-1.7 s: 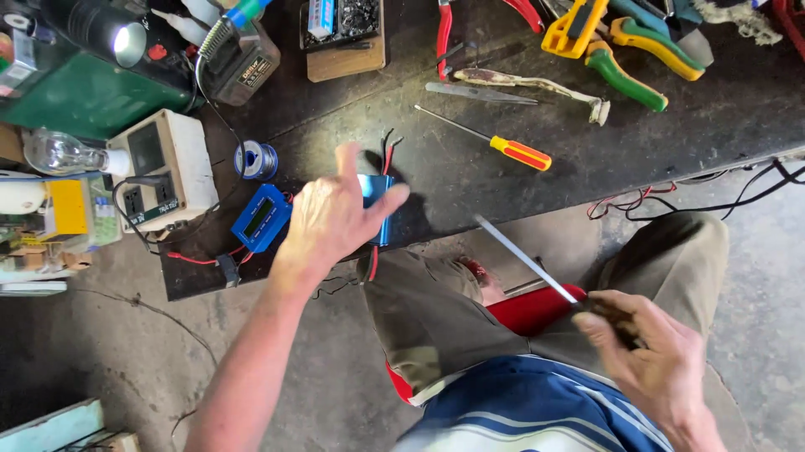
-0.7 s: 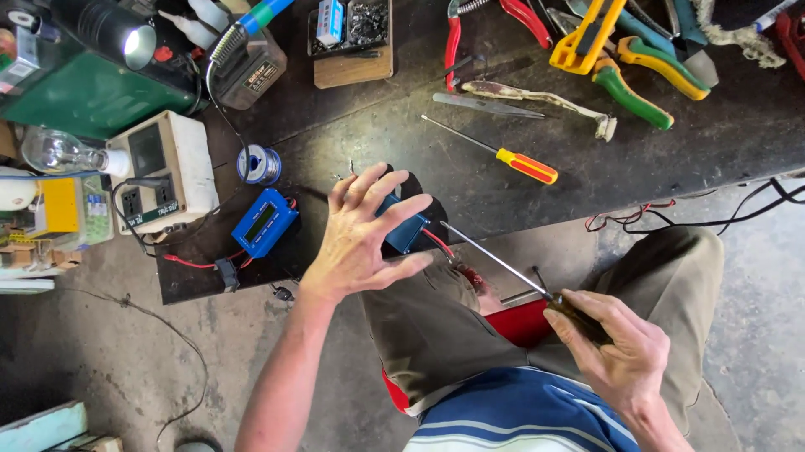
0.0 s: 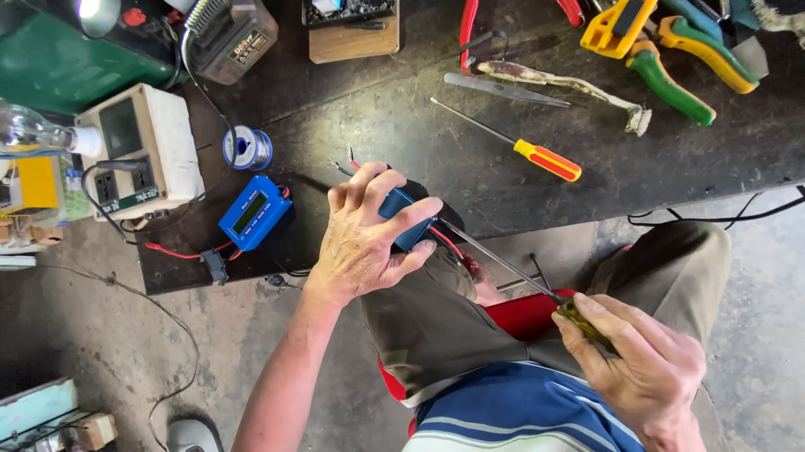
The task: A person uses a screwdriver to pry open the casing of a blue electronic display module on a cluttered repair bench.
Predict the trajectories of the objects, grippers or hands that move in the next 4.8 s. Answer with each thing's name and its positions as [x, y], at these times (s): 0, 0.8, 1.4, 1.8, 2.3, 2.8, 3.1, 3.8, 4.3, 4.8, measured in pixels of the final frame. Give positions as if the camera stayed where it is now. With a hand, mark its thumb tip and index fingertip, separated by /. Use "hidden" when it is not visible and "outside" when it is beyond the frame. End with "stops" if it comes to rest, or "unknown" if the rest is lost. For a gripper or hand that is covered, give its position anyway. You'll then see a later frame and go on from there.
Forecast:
long screwdriver with translucent amber handle: [550, 295] [550, 291] [545, 298] [543, 307] [529, 308] [536, 302] [543, 312] [549, 294] [537, 279] [537, 279]
left hand: [431, 238]/[434, 205] [433, 239]/[435, 206] [430, 239]/[430, 209] [425, 236]/[431, 207] [421, 231]/[430, 208] stops
right hand: [557, 313]/[579, 303] [567, 303]/[574, 312] [548, 321]/[576, 308] [556, 325]/[560, 339] [535, 326]/[552, 334] [536, 319]/[559, 302] [554, 328]/[548, 348] [546, 306]/[567, 286] [540, 289]/[552, 272] [541, 291]/[552, 270]

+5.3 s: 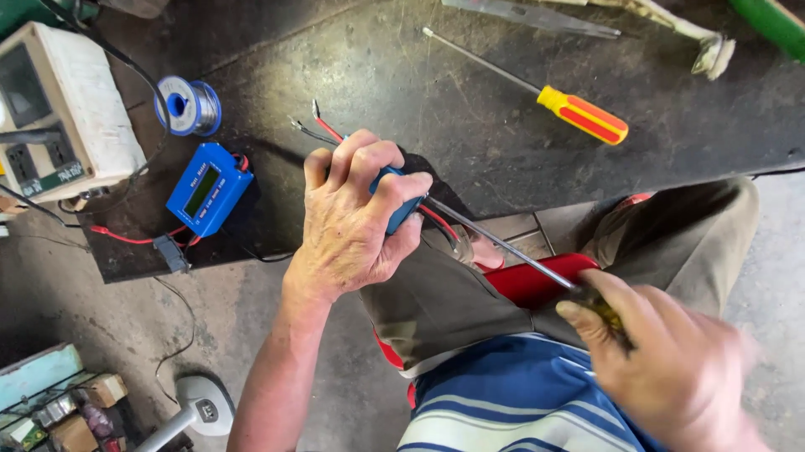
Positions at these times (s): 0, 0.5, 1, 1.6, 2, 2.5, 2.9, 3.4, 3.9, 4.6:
metallic light-blue watt meter: [386, 188] [387, 188] [379, 185] [368, 174] [370, 186] [353, 180] [354, 179] [353, 175] [353, 174] [346, 176]
long screwdriver with translucent amber handle: [563, 282] [580, 275] [569, 279] [564, 282] [559, 268] [573, 252] [553, 251] [548, 249] [558, 257] [576, 267]
left hand: [411, 205]/[421, 181] [401, 205]/[416, 182] [398, 204]/[414, 183] [391, 201]/[411, 176] [403, 210]/[394, 161] [393, 200]/[383, 162] [392, 199]/[387, 162] [393, 197]/[387, 161] [392, 195]/[389, 161] [387, 199]/[379, 165]
right hand: [567, 299]/[586, 283] [588, 295]/[612, 285] [582, 301]/[577, 281] [581, 307]/[596, 286] [565, 320]/[581, 273] [579, 283]/[607, 257] [558, 274]/[581, 252] [553, 269]/[577, 251] [585, 267]/[580, 276] [589, 298]/[619, 269]

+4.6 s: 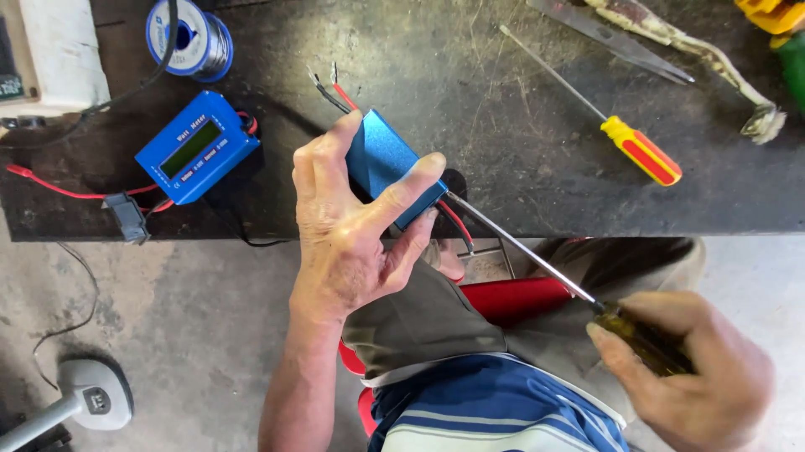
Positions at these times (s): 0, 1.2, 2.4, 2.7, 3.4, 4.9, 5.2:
metallic light-blue watt meter: [394, 167] [391, 160] [396, 183] stops
long screwdriver with translucent amber handle: [586, 298] [573, 293] [538, 316] [545, 318] [536, 315] [522, 280] [509, 272]
left hand: [431, 200]/[439, 163] [427, 191]/[437, 158] [401, 224]/[422, 166] [402, 224]/[422, 165] [400, 218]/[423, 155] [411, 235]/[428, 159] [415, 237]/[428, 157]
right hand: [596, 329]/[630, 306] [577, 318]/[602, 293] [546, 334]/[567, 324] [557, 329]/[565, 333] [538, 336]/[555, 311] [519, 304]/[550, 286] [518, 295]/[527, 270]

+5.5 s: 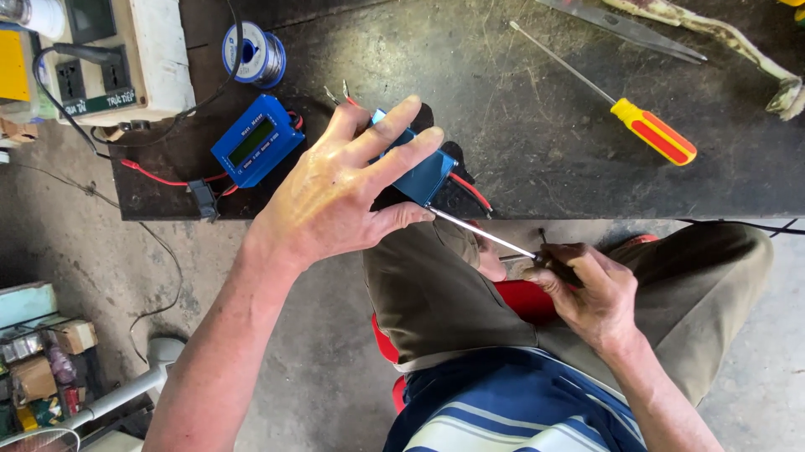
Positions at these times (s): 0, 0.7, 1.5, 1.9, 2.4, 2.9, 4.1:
long screwdriver with translucent amber handle: [528, 255] [543, 258] [567, 284] [571, 299] stops
left hand: [430, 213]/[435, 137] [432, 212]/[435, 137] [433, 209]/[433, 135] [439, 208]/[435, 137] [425, 208]/[434, 139] [423, 207]/[431, 137] [415, 200]/[431, 134]
right hand: [534, 277]/[552, 258] [538, 284]/[573, 265] [590, 305]/[600, 291] [574, 323]/[601, 299] [582, 311]/[597, 288] [570, 331]/[579, 305] [577, 321]/[565, 321]

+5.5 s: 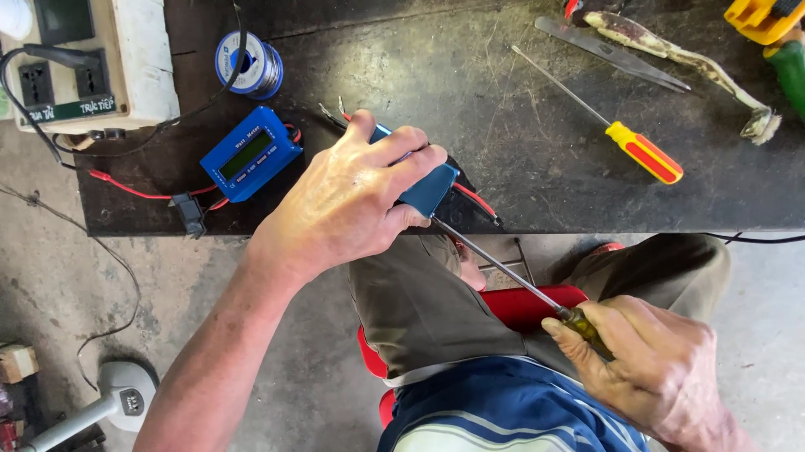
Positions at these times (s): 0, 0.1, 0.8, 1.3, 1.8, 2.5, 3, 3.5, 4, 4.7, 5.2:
metallic light-blue watt meter: [415, 176] [414, 176] [417, 176] [417, 176] [415, 189] [468, 177] [477, 168] [474, 175] [470, 187] [507, 147] [518, 148]
long screwdriver with translucent amber handle: [553, 305] [554, 304] [554, 307] [556, 300] [587, 281] outside outside stops
bright blue watt meter with green screen: [252, 153] [252, 153] [252, 153] [252, 153] [252, 153] [252, 153] [252, 153] [252, 153] [252, 153] [249, 170] [302, 184]
left hand: [416, 210]/[437, 152] [415, 210]/[438, 152] [419, 213]/[439, 151] [421, 213]/[439, 152] [437, 230]/[433, 156] [437, 183]/[452, 130] [457, 167]/[424, 152] [468, 206]/[428, 132] [443, 127]/[454, 109] [266, 202]/[200, 155] [312, 219]/[267, 155]
right hand: [548, 316]/[580, 319] [549, 313]/[583, 320] [550, 319]/[581, 331] [554, 315]/[584, 321] [597, 306]/[628, 291] [709, 198]/[744, 196] [507, 205]/[557, 156] [497, 211]/[521, 149] [524, 178]/[538, 117] [554, 142]/[594, 73] [563, 151]/[612, 79]

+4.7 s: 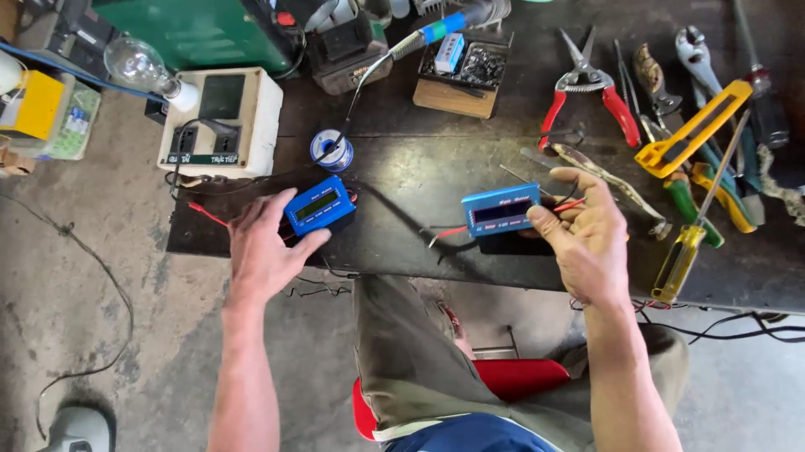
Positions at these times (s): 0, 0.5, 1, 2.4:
bright blue watt meter with green screen: [318, 206] [361, 215] [388, 209] [373, 163]
left hand: [327, 228]/[293, 189] [365, 237]/[346, 191] [390, 239]/[369, 187] [305, 215]/[304, 222]

